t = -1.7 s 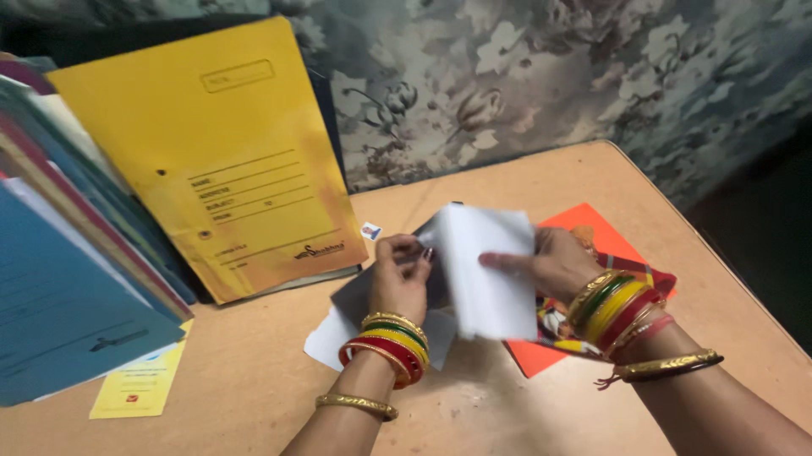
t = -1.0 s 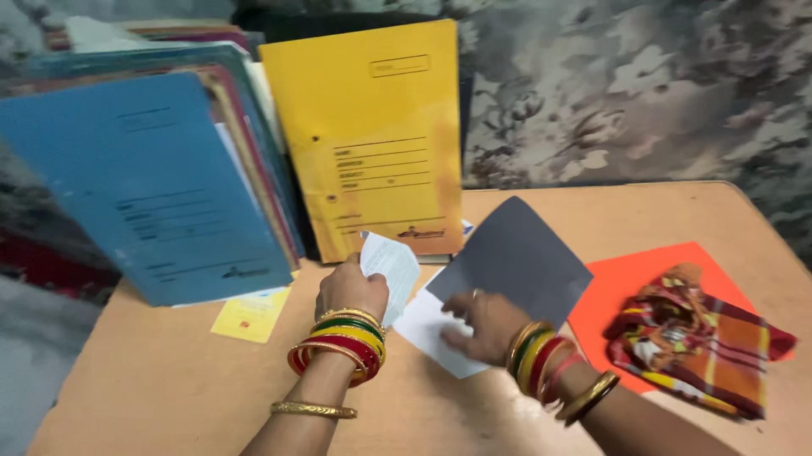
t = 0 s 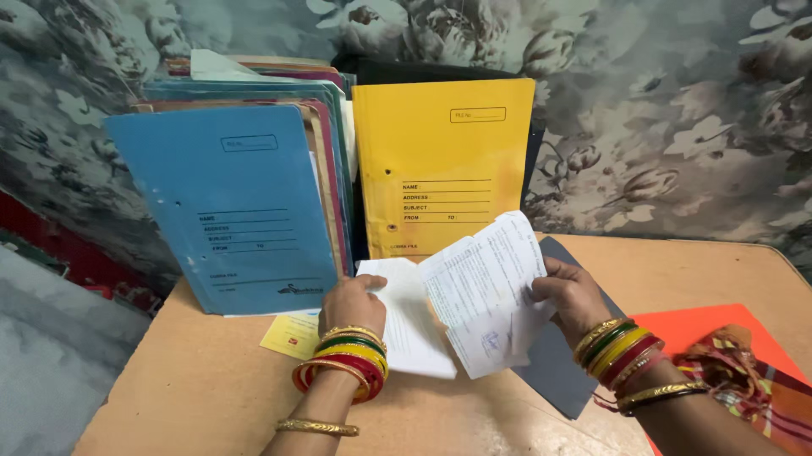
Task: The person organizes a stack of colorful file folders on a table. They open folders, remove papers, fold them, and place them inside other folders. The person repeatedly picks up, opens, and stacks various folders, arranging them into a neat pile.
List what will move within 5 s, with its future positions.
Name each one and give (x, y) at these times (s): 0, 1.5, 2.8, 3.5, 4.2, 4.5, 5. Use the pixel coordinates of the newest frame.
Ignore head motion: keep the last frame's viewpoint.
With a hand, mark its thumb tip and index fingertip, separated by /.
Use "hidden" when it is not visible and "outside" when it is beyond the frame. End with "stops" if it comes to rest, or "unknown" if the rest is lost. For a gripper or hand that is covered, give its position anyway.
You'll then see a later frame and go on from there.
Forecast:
folded white paper: (406, 317) (439, 311) (441, 291) (443, 264) (505, 264) (482, 244) (488, 239)
printed white paper slip: (486, 296) (449, 318) (446, 201) (447, 186) (510, 254) (508, 195) (522, 186)
yellow file folder: (440, 171) (440, 171) (440, 171) (440, 171) (442, 182) (431, 181) (425, 197)
left hand: (369, 290)/(385, 278) (441, 294)/(406, 253) (427, 283)/(425, 273) (416, 251)/(401, 250) (395, 228)/(363, 212) (390, 231)/(357, 205) (416, 233)/(396, 214)
right hand: (534, 290)/(518, 276) (464, 267)/(466, 276) (468, 249)/(476, 242) (468, 262)/(477, 245) (528, 240)/(535, 225) (506, 242)/(520, 236) (508, 233)/(520, 232)

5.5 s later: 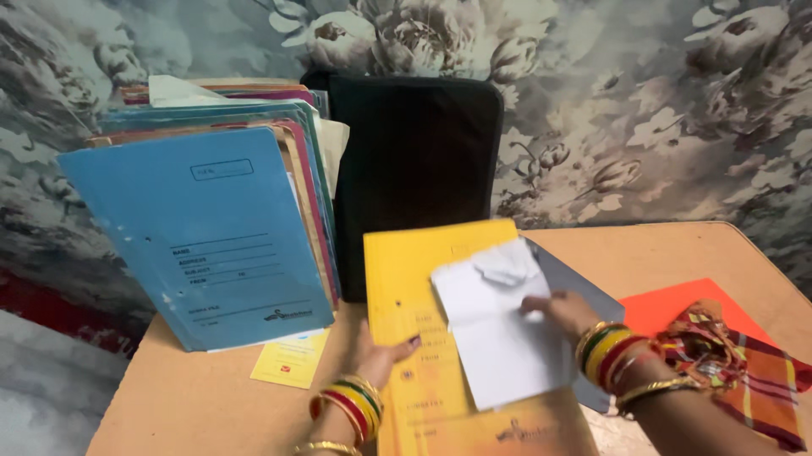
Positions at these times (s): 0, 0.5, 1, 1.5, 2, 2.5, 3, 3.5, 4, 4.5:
folded white paper: (502, 329) (502, 329) (481, 366) (532, 386) (588, 405) (602, 387) hidden hidden hidden hidden
printed white paper slip: (510, 263) (519, 271) (488, 311) (546, 328) (593, 348) (618, 331) hidden hidden hidden hidden
yellow file folder: (447, 355) (458, 393) (435, 400) (471, 386) (511, 419) (536, 441) (500, 408) (504, 419) (512, 285) (501, 319)
left hand: (417, 344)/(405, 323) (396, 325)/(369, 304) (424, 367)/(389, 320) (502, 421)/(459, 354) outside/(542, 401) (590, 424)/(554, 382) (580, 440)/(521, 387) (454, 417)/(419, 421) (456, 362)/(435, 332) (432, 384)/(413, 368)
right hand: (522, 307)/(526, 311) (515, 305)/(524, 292) (502, 359)/(521, 335) (568, 382)/(591, 361) (626, 408)/(644, 384) (638, 394)/(652, 378) (578, 353)/(550, 364) (546, 397)/(564, 378) (590, 300)/(589, 272) (557, 360)/(551, 338)

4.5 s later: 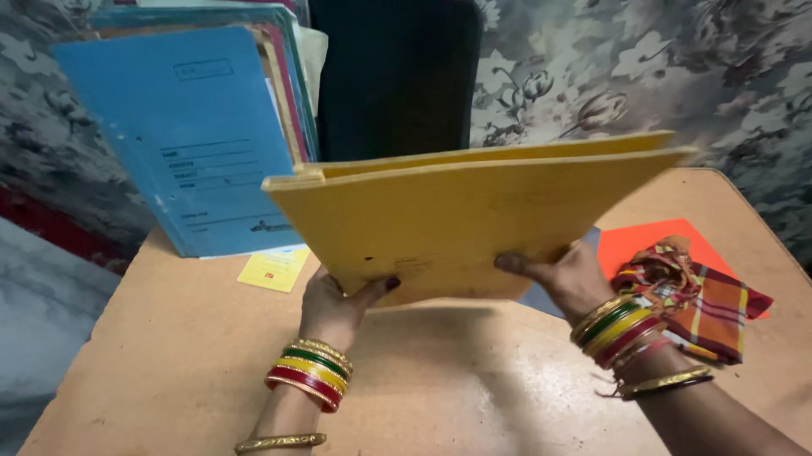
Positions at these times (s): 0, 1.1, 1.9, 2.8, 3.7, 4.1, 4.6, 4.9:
yellow file folder: (457, 228) (399, 146) (387, 129) (396, 126) stops
gray paper sheet: (548, 294) (548, 294) (540, 266) (522, 238) (519, 248) (471, 179) (324, 201) (303, 216)
orange paper sheet: (647, 247) (647, 247) (647, 247) (634, 261) (577, 230) (472, 269) (345, 307) (320, 313)
left hand: (386, 286)/(371, 272) (334, 181)/(303, 146) (377, 212)/(358, 170) (519, 237)/(492, 193) (509, 228)/(498, 213) (504, 251)/(444, 199) (270, 268)/(274, 264) (258, 290)/(238, 275)
right hand: (507, 269)/(507, 252) (472, 173)/(484, 158) (554, 242)/(617, 215) (594, 275)/(616, 251) (594, 206)/(597, 217) (494, 191)/(492, 203) (352, 236)/(384, 219) (336, 255)/(349, 234)

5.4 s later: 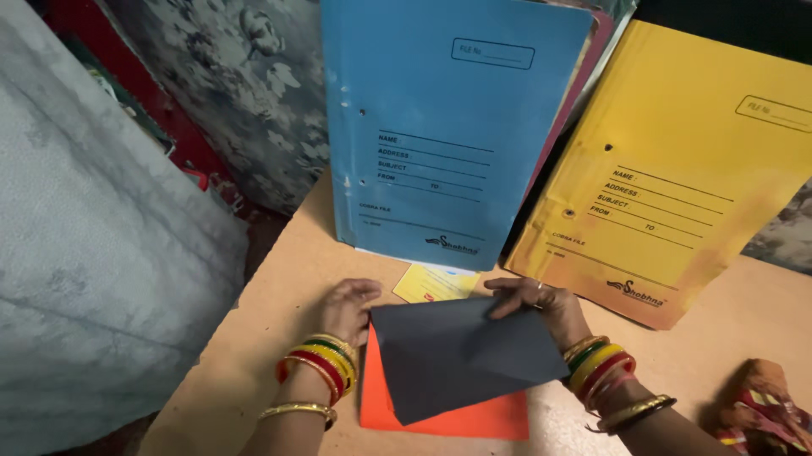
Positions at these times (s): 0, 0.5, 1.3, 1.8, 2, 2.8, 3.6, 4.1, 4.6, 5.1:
gray paper sheet: (463, 355) (453, 347) (668, 389) outside outside outside outside outside outside hidden
orange paper sheet: (457, 418) (460, 402) outside outside outside outside outside outside outside hidden
left hand: (383, 301)/(381, 287) (400, 311)/(414, 274) (621, 336)/(627, 328) outside outside outside outside outside outside outside
right hand: (506, 314)/(495, 309) (480, 301)/(456, 283) (690, 348)/(674, 335) outside outside outside outside outside outside outside

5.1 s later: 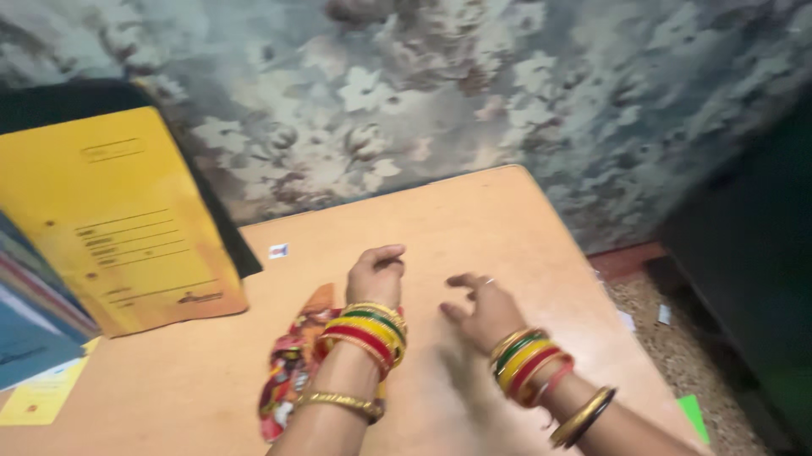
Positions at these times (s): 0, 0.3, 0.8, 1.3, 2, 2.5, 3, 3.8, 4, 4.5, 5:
yellow file folder: (121, 225) (121, 225) (122, 223) (152, 232) (155, 226) (185, 246) (321, 264) (341, 250) (341, 253) (337, 250) (333, 248)
red and orange plaid cloth: (302, 367) (344, 353) (348, 273) (289, 341) hidden hidden hidden hidden hidden hidden hidden
black zippered document case: (82, 104) (82, 104) (82, 104) (82, 104) (69, 105) (113, 124) (311, 163) (391, 225) (392, 227) (390, 213) (183, 292)
left hand: (398, 261)/(400, 249) (281, 290)/(282, 279) (159, 308)/(129, 296) (120, 291)/(33, 287) (114, 268)/(32, 269) (143, 270)/(62, 261) (273, 279)/(223, 234) (286, 285)/(253, 272) (287, 285)/(254, 271) (281, 280)/(248, 268) (159, 283)/(135, 260)
right hand: (441, 306)/(451, 282) (289, 408)/(291, 336) (321, 301)/(309, 267) (262, 343)/(302, 315) (161, 231)/(212, 221) (197, 261)/(229, 249) (335, 288)/(360, 290) (385, 277)/(391, 321) (422, 258)/(461, 254) (400, 259)/(440, 239) (304, 248)/(313, 222)

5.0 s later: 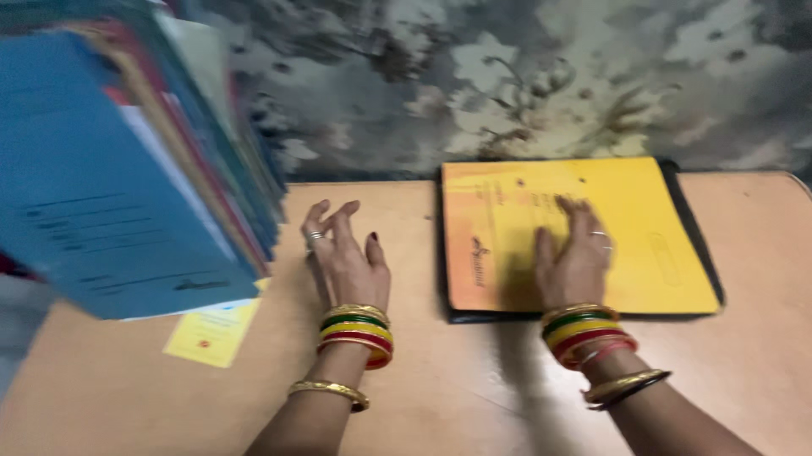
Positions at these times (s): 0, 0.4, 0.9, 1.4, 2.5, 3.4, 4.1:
blue file folder: (101, 190) (53, 186) (114, 183) (197, 180) (570, 248) (584, 247) (584, 247)
left hand: (373, 238)/(353, 205) (87, 214)/outside (82, 217)/(14, 241) (131, 205)/(93, 207) (463, 262)/(433, 250) (383, 242)/(378, 217) (73, 251)/(28, 240)
right hand: (543, 230)/(563, 199) (254, 246)/(271, 196) (252, 242)/(281, 195) (331, 223)/(409, 195) (678, 234)/(703, 216) (540, 215)/(554, 185) (237, 234)/(259, 204)

